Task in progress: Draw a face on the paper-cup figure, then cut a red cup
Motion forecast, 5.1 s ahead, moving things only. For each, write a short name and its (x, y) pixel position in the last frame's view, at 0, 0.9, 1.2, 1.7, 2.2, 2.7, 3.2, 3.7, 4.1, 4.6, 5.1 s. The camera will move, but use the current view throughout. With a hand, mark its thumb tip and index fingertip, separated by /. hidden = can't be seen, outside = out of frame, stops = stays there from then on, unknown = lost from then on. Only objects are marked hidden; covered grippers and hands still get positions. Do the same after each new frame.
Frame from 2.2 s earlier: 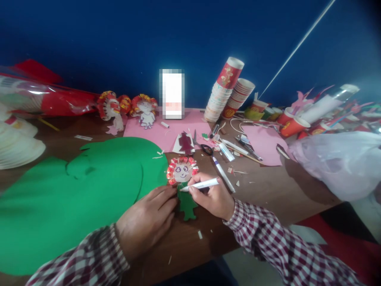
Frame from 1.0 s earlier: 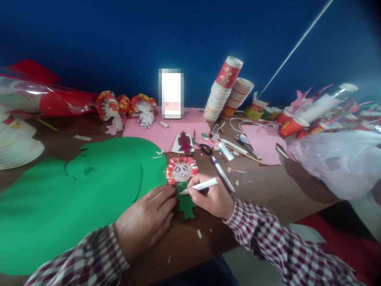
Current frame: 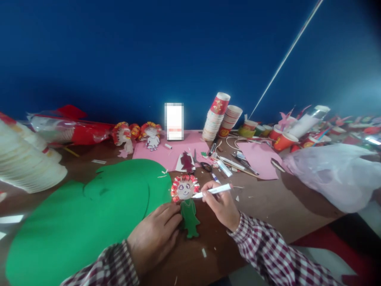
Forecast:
left hand: (175, 227)/(185, 220) (177, 231)/(192, 214) (180, 232)/(192, 217) (180, 232)/(190, 217) (180, 232)/(190, 216) (182, 232)/(192, 218) (182, 232)/(192, 221) (183, 233)/(192, 216) stops
right hand: (204, 191)/(202, 195) (205, 198)/(205, 199) stops

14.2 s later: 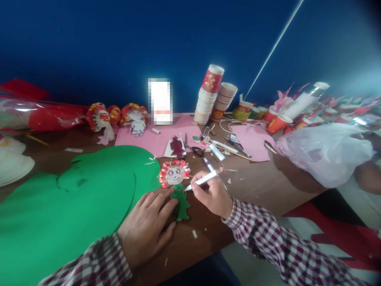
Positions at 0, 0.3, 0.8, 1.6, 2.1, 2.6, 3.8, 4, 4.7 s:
white marker pen: (201, 181) (200, 182) (203, 179) (200, 180) (200, 180) (202, 179) (203, 167) (203, 169) (205, 171)
right hand: (193, 185)/(193, 187) (193, 186)/(192, 188) (195, 182)/(195, 186) (193, 183)/(191, 184) (193, 184)/(192, 185) (195, 182)/(194, 185) (202, 186)/(193, 169) (200, 183)/(192, 169) (203, 180)/(195, 171)

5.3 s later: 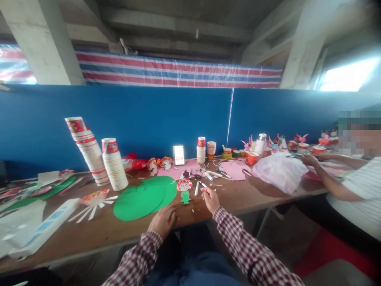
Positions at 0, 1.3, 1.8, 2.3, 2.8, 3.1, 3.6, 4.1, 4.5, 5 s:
white marker pen: (205, 187) (203, 184) (199, 183) (195, 186) stops
left hand: (175, 213)/(177, 209) (182, 202)/(188, 197) stops
right hand: (205, 191)/(201, 191) (195, 192)/(196, 195) (196, 189)/(194, 189) stops

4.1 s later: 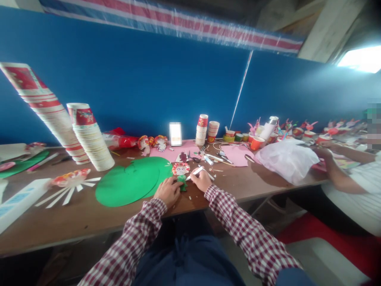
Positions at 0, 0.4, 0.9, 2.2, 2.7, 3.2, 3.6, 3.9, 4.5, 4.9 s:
left hand: (178, 188)/(183, 183) (178, 188)/(183, 183) (179, 188)/(183, 184) (179, 188)/(183, 183) (171, 184)/(175, 179) (173, 185)/(177, 184) (175, 188)/(181, 185) stops

